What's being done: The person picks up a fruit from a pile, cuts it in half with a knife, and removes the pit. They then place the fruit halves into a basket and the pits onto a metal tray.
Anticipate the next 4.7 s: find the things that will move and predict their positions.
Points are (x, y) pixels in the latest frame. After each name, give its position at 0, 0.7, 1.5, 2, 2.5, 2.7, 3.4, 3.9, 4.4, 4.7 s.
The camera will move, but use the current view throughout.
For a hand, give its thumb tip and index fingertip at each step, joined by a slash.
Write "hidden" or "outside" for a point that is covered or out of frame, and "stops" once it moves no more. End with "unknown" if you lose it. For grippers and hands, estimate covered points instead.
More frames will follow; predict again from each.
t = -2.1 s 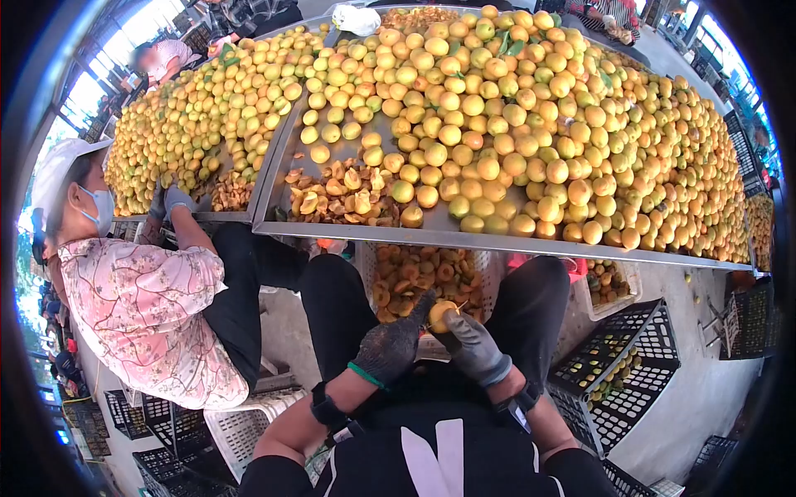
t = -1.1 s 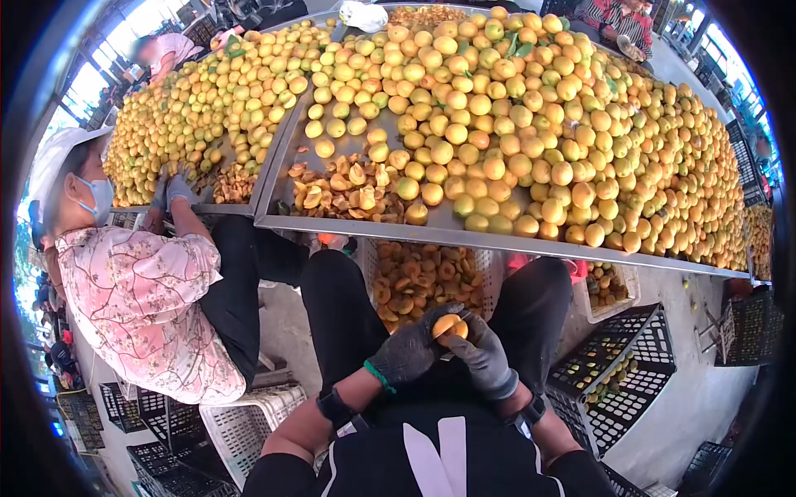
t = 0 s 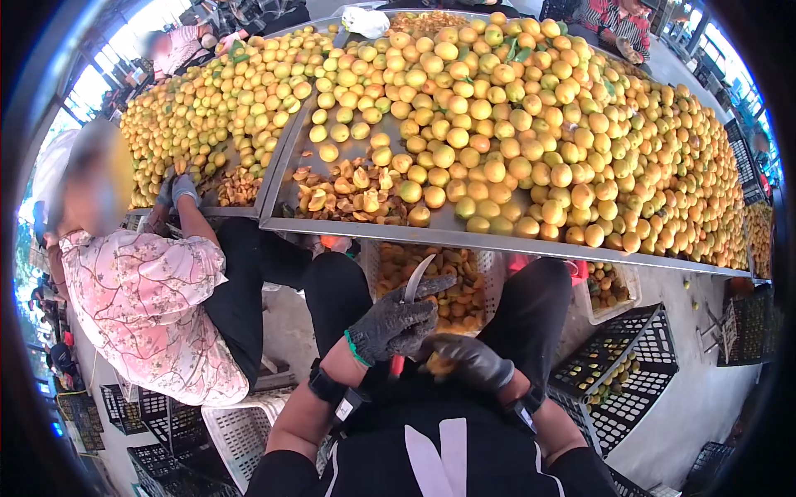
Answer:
curved knife with red handle: (409, 296) (427, 276) (365, 281) (372, 287) (385, 299) (377, 292) (334, 283) (400, 309) (453, 328) (447, 340)
yellow apricot: hidden hidden (439, 353) (436, 363) (431, 367) (430, 363) (448, 338) (469, 319) (476, 325) (479, 327)
left hand: (434, 310)/(444, 284) (443, 287)/(434, 264) (401, 276)/(404, 267) (410, 287)/(415, 285) (420, 304)/(422, 303) (415, 298)/(418, 295) (380, 277)/(382, 267) (412, 318)/(410, 301) (445, 362)/(446, 354) (430, 361)/(424, 337)
right hand: (442, 345)/(422, 344) (428, 343)/(429, 325) (436, 360)/(426, 340) (432, 369)/(424, 349) (429, 370)/(418, 359) (422, 373)/(423, 349) (460, 342)/(447, 323) (453, 339)/(458, 289) (479, 322)/(457, 298) (465, 350)/(456, 301)

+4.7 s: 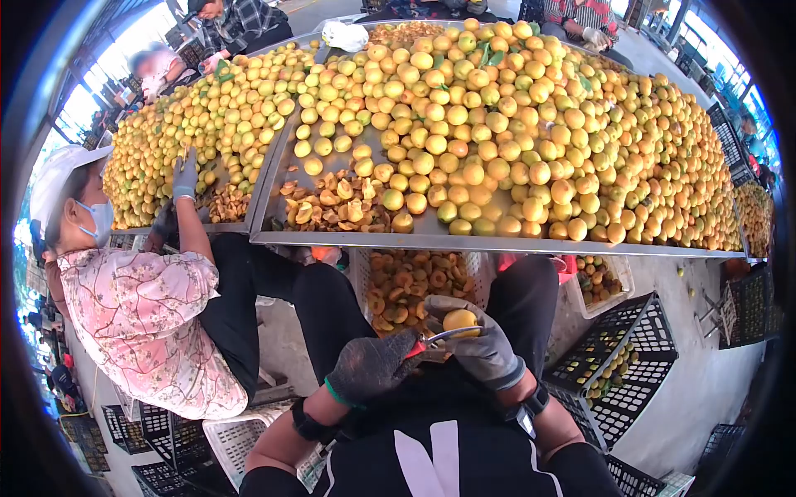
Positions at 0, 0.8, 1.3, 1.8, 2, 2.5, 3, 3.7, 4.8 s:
curved knife with red handle: (433, 339) (428, 334) (435, 328) (433, 336) (430, 330) (424, 325) (425, 325) (429, 338) (438, 354)
yellow apricot: (460, 323) (453, 326) (460, 315) (463, 322) (463, 319) (452, 309) (465, 315) (460, 325) (462, 332)
left hand: (417, 360)/(410, 337) (416, 354)/(410, 327) (425, 358)/(414, 324) (436, 352)/(427, 329) (432, 346)/(422, 322) (427, 356)/(420, 324) (428, 344)/(414, 317) (436, 362)/(423, 331) (443, 382)/(447, 360)
right hand: (448, 346)/(438, 300) (447, 330)/(432, 304) (455, 310)/(439, 294) (454, 331)/(443, 300) (458, 324)/(446, 294) (445, 317)/(442, 287) (457, 320)/(449, 296) (453, 334)/(447, 305) (460, 347)/(448, 316)

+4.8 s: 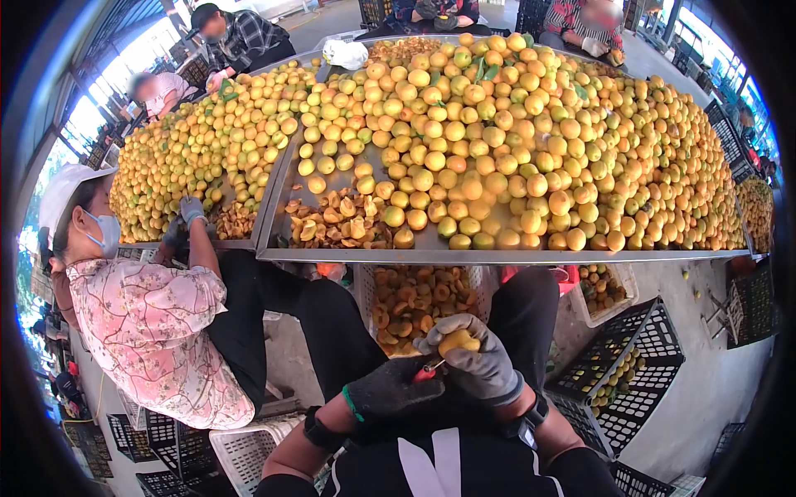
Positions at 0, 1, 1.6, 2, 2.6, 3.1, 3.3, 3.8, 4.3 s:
curved knife with red handle: (437, 365) (429, 353) (433, 349) (438, 352) (416, 336) (402, 304) (403, 301) (400, 297) (418, 300)
yellow apricot: (458, 343) (444, 335) (445, 332) (446, 334) (426, 349) (432, 333) (436, 328) (436, 319) (425, 341)
left hand: (441, 391)/(445, 371) (441, 373)/(438, 362) (447, 368)/(444, 357) (449, 375)/(447, 370) (432, 365)/(418, 323) (425, 334)/(426, 318) (431, 329)/(430, 316) (427, 320)/(427, 306) (424, 320)/(435, 314)
right hand: (455, 357)/(444, 328) (437, 345)/(432, 317) (448, 341)/(434, 321) (457, 350)/(433, 323) (432, 358)/(429, 341) (429, 338)/(427, 331) (432, 332)/(435, 327) (428, 328)/(439, 315) (417, 357)/(409, 342)

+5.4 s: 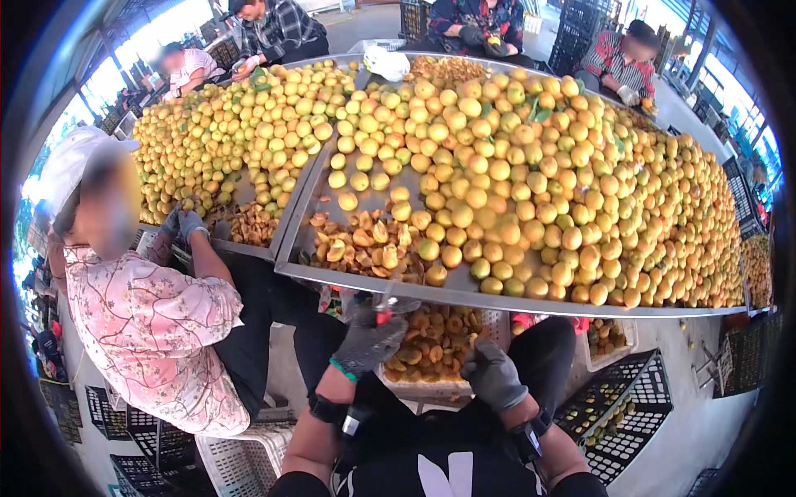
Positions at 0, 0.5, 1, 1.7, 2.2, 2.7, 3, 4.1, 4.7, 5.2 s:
curved knife with red handle: (386, 307) (304, 280) (310, 274) (334, 273) (342, 271) (351, 276) (362, 277) (387, 282) (392, 311) (380, 316)
greenish apricot with leaf: hidden hidden hidden hidden (543, 231) (600, 290) hidden hidden hidden hidden
yellow-green apricot: hidden hidden hidden hidden hidden hidden hidden hidden (541, 285) (631, 439)
left hand: (397, 320)/(400, 318) (319, 293)/(333, 286) (330, 287)/(348, 283) (355, 288)/(365, 282) (363, 289)/(372, 283) (372, 292)/(374, 283) (382, 295)/(389, 290) (401, 304)/(408, 298) (411, 340)/(417, 330) (394, 337)/(401, 331)
right hand: (482, 341)/(477, 341) (391, 251)/(394, 240) (430, 271)/(431, 252) (502, 210)/(499, 191) (550, 237)/(547, 228) (611, 306)/(604, 286) (647, 393)/(645, 390) (503, 236)/(499, 217) (567, 281)/(540, 277) (629, 421)/(625, 414)

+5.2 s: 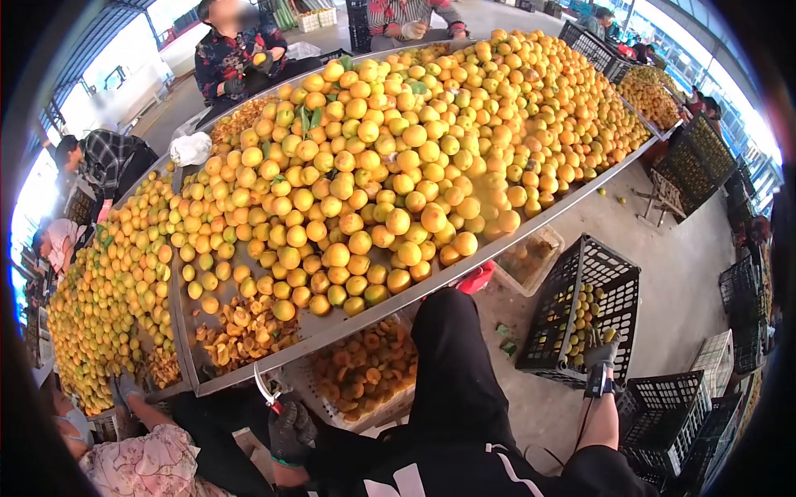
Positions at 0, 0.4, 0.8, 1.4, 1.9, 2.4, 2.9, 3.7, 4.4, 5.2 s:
curved knife with red handle: (269, 395) (269, 402) (267, 414) (291, 403) (295, 401) (320, 402) (306, 417) (296, 407) (346, 393) (355, 407)
pale yellow apricot: hidden hidden hidden hidden (356, 320) (431, 381) (390, 292) (375, 335) (360, 375) (369, 416)
left hand: (290, 405)/(295, 396) (293, 410)/(297, 400) (292, 419)/(299, 408) (321, 401)/(330, 390) (321, 401)/(334, 393) (333, 414)/(345, 404) (325, 429)/(336, 425) (318, 421)/(321, 406) (360, 418)/(358, 404) (363, 429)/(346, 413)
right hand: (593, 322)/(584, 318) (371, 302)/(357, 288) (349, 290)/(338, 277) (325, 314)/(314, 298) (365, 344)/(348, 313) (434, 362)/(418, 387) (398, 283)/(385, 275) (342, 256)/(327, 233) (363, 390)/(348, 352) (368, 430)/(354, 411)

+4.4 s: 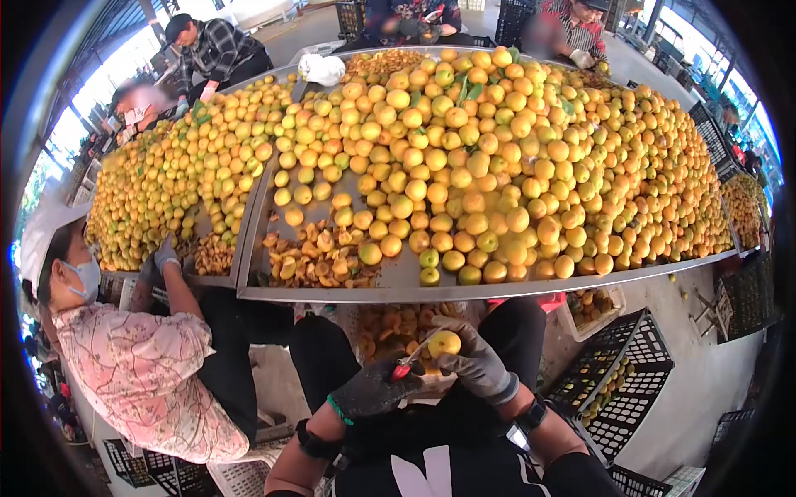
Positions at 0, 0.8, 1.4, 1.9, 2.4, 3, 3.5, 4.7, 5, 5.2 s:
curved knife with red handle: (414, 355) (418, 373) (423, 399) (425, 399) (422, 383) (415, 407) (413, 386) (411, 384) (413, 384) (419, 386)
pale yellow apricot: (444, 344) (436, 386) (438, 400) (436, 401) (464, 379) (447, 399) (431, 385) (419, 373) (423, 374) (427, 375)
left hand: (418, 384)/(417, 371) (414, 397)/(405, 375) (415, 414)/(407, 400) (411, 414)/(410, 395) (420, 414)/(408, 380) (404, 415)/(396, 393) (414, 411)/(403, 391) (407, 396)/(400, 367) (412, 398)/(398, 365) (419, 404)/(415, 382)
right hand: (442, 359)/(440, 318) (429, 400)/(421, 376) (424, 422)/(421, 390) (426, 420)/(424, 390) (459, 398)/(453, 358) (437, 418)/(438, 388) (425, 389)/(424, 364) (426, 377)/(408, 360) (428, 375)/(411, 360) (431, 391)/(418, 353)

